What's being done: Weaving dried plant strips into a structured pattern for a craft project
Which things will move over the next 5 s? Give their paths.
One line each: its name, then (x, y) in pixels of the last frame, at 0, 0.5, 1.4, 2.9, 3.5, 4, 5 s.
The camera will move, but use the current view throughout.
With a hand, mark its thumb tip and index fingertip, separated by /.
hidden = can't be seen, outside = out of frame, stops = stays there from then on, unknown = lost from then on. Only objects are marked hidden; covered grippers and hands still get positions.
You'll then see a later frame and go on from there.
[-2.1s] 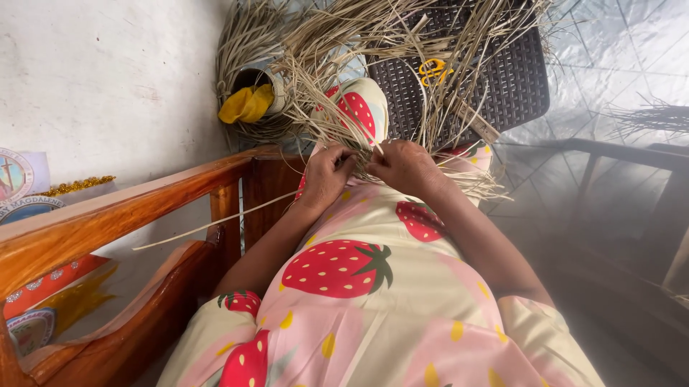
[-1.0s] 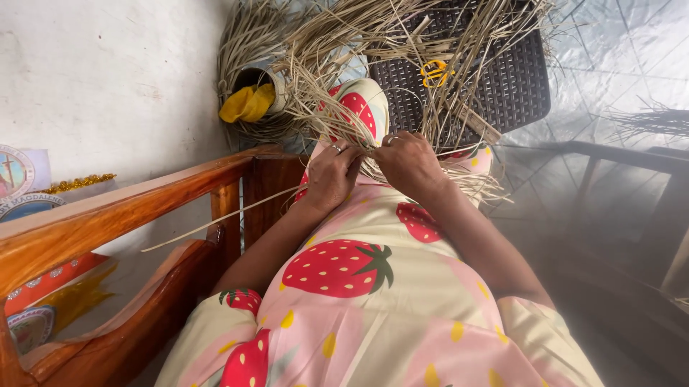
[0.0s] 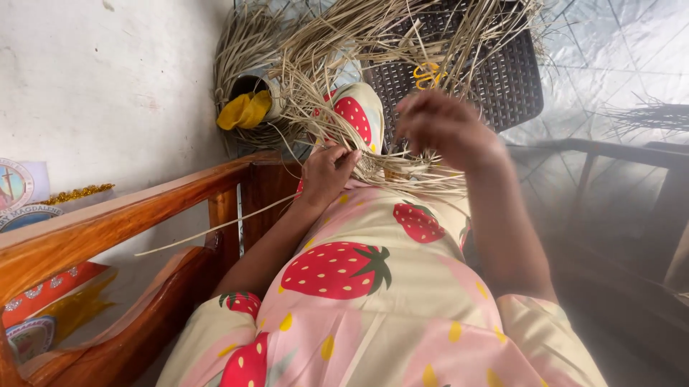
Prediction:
partly woven bundle of dried plant strips: (366, 164) (367, 166) (359, 164) (361, 167) (358, 170) (356, 165) (352, 164)
left hand: (356, 155)/(348, 159) (352, 157)/(344, 160) (347, 135)/(342, 137) (356, 182)/(374, 160) (355, 185)/(364, 182) (350, 165)/(346, 142) (291, 123)/(295, 122)
right hand: (421, 124)/(408, 107) (508, 112)/(554, 47) (365, 177)/(378, 180) (375, 129)/(368, 115) (349, 157)/(348, 157) (352, 160)/(354, 154) (352, 162)/(350, 159)

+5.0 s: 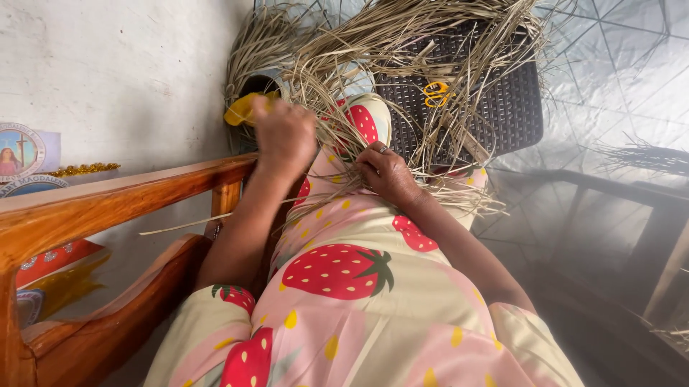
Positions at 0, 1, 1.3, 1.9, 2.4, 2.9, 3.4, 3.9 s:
partly woven bundle of dried plant strips: (358, 168) (374, 170) (372, 172) (371, 173) (369, 170) (370, 172) stops
left hand: (304, 121)/(309, 121) (371, 166)/(368, 166) (370, 171)/(365, 169) (364, 172)/(362, 168) (361, 171)/(363, 168) (363, 169)/(364, 166) (363, 169)/(364, 166) (358, 171)/(357, 170)
right hand: (359, 167)/(357, 163) (378, 165)/(381, 157) (365, 163)/(366, 155) (374, 171)/(374, 165) (375, 181)/(371, 179) (382, 172)/(380, 176) (371, 178)/(371, 174) (503, 91)/(526, 49)

